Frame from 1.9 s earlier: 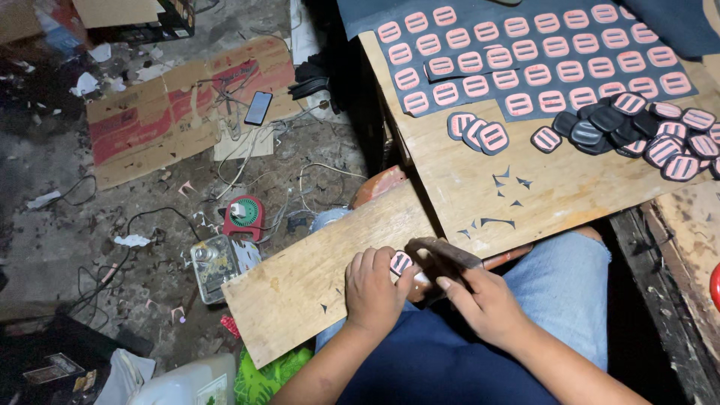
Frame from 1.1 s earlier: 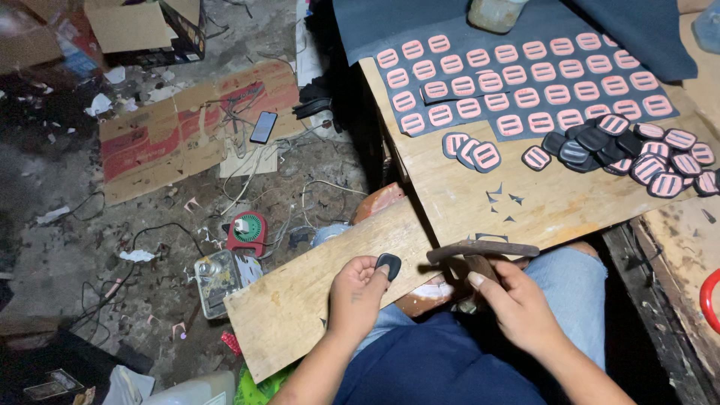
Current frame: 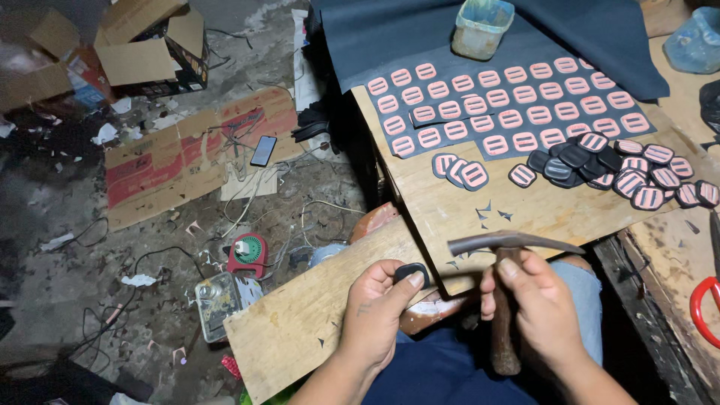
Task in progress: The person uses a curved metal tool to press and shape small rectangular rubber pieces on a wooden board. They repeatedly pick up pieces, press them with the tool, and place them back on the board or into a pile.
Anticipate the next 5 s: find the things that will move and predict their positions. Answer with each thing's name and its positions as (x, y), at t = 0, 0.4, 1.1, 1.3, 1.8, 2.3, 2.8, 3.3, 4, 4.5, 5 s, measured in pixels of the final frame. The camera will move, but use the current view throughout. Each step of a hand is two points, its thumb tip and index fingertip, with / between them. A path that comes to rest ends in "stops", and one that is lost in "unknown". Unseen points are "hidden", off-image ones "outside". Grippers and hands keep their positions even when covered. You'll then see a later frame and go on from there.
curved-head hammer with wooden handle: (506, 276) (500, 279) (499, 278) (505, 274) (487, 263) (488, 241) (486, 248) (491, 239) (480, 235) (480, 235) (496, 243)
black and pink rubber buckle piece: (411, 276) (406, 270) (416, 273) (411, 270) (404, 266) (410, 272) (473, 243) (542, 182) stops
black and pink rubber buckle piece: (474, 175) (474, 175) (474, 175) (474, 175) (474, 175) (474, 175) (474, 175) (474, 175) (472, 176) (456, 211) (396, 199)
left hand: (417, 278)/(412, 271) (411, 272)/(403, 262) (421, 274)/(419, 257) (409, 269)/(399, 263) (399, 264)/(389, 266) (400, 273)/(398, 268) (427, 286)/(420, 259) (394, 330)/(390, 260) (399, 327)/(389, 264) (399, 278)/(380, 251) (395, 197)/(398, 193)
right hand: (508, 266)/(494, 264) (503, 270)/(489, 270) (492, 273)/(480, 271) (506, 266)/(492, 263) (486, 273)/(486, 243) (478, 252)/(483, 227) (478, 246)/(474, 231) (488, 254)/(495, 233) (482, 200)/(489, 183) (461, 222)/(461, 202) (522, 289)/(528, 247)

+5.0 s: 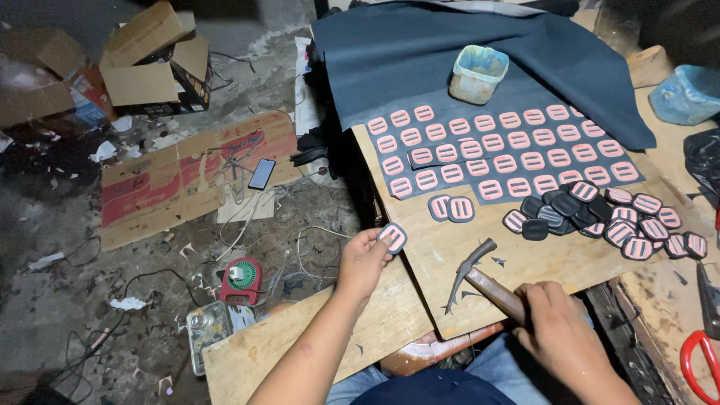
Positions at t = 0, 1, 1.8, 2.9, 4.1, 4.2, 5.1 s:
curved-head hammer with wooden handle: (491, 288) (391, 188) (401, 190) (392, 194) (385, 198) (383, 199) (394, 196)
left hand: (392, 234)/(395, 230) (399, 221)/(397, 215) (399, 220)/(396, 217) (399, 221)/(395, 225) (397, 222)/(394, 224) (397, 221)/(394, 223) (399, 227)/(397, 226)
right hand: (517, 331)/(522, 289) (392, 214)/(410, 192) (399, 219)/(412, 198) (401, 224)/(410, 205) (403, 224)/(401, 208) (405, 223)/(402, 207) (408, 225)/(409, 209)

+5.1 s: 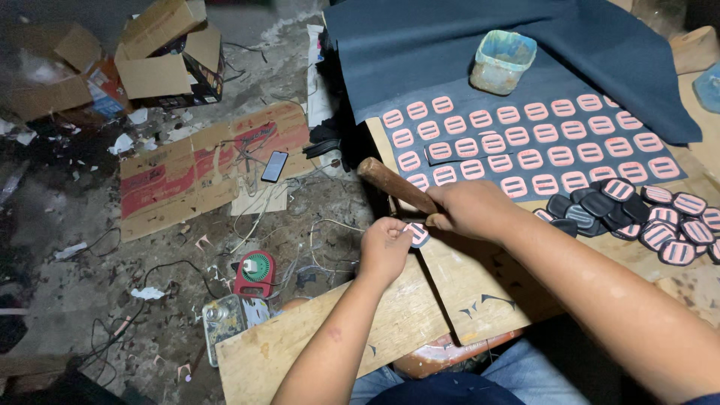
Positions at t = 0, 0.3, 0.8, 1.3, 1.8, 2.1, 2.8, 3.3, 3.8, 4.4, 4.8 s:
curved-head hammer with wooden handle: (412, 196) (419, 197) (420, 197) (413, 195) (419, 193) (417, 198) (427, 199) stops
right hand: (424, 224)/(425, 207) (429, 227)/(429, 209) (427, 227)/(427, 206) (425, 225)/(422, 205) (426, 226)/(431, 209) (428, 227)/(432, 212) (436, 230)/(439, 213) (434, 232)/(434, 213) (428, 228)/(437, 211) (426, 229)/(429, 210) (434, 231)/(438, 213)

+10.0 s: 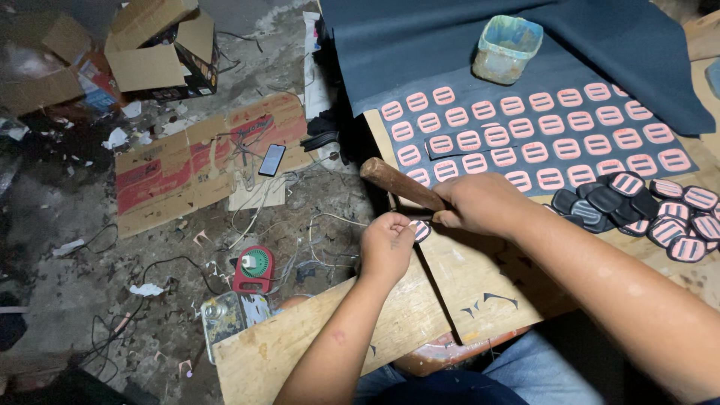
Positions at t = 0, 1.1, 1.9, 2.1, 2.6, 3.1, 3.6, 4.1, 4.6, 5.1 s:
curved-head hammer with wooden handle: (416, 194) (419, 195) (551, 305) (506, 355) (460, 356) (444, 337) (423, 342) (450, 331) stops
black and pink rubber buckle piece: (419, 230) (419, 231) (413, 273) (403, 314) (403, 336) stops
left hand: (415, 226)/(412, 225) (415, 228)/(411, 231) (405, 278)/(401, 268) (398, 318)/(397, 309) (405, 357)/(403, 345) (407, 358)/(406, 349) (409, 361)/(408, 351) (413, 348)/(394, 329) (398, 351)/(400, 331) (406, 349)/(401, 336)
right hand: (439, 223)/(438, 207) (437, 227)/(433, 210) (518, 307)/(507, 274) (530, 346)/(500, 318) (473, 377)/(458, 339) (444, 358)/(439, 339) (425, 364)/(409, 330) (450, 350)/(451, 329) (443, 345)/(442, 323) (447, 348)/(444, 323)

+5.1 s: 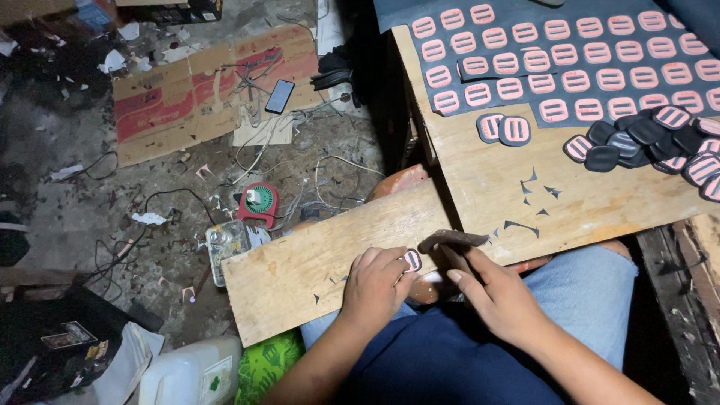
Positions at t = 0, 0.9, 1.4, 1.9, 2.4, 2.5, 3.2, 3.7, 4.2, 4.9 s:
curved-head hammer with wooden handle: (457, 258) (468, 261) (455, 270) (450, 276) (503, 262) (503, 261) (518, 260) (523, 258) (550, 257) (548, 254)
black and pink rubber buckle piece: (411, 261) (409, 265) (409, 264) (410, 262) (410, 246) (418, 250) (431, 243) (440, 255) stops
left hand: (414, 276)/(410, 264) (413, 280)/(406, 257) (424, 273)/(406, 256) (420, 283)/(411, 266) (412, 250)/(410, 234) (423, 253)/(425, 245) (430, 242)/(423, 228) (443, 254)/(445, 249) (442, 256)/(438, 244) (444, 255)/(429, 227)
right hand: (456, 276)/(453, 255) (456, 279)/(457, 262) (446, 287)/(451, 277) (446, 293)/(441, 268) (498, 257)/(486, 256) (499, 257)/(486, 257) (521, 245)/(506, 247) (520, 247)/(507, 248) (538, 255)/(524, 246) (546, 245)/(530, 239)

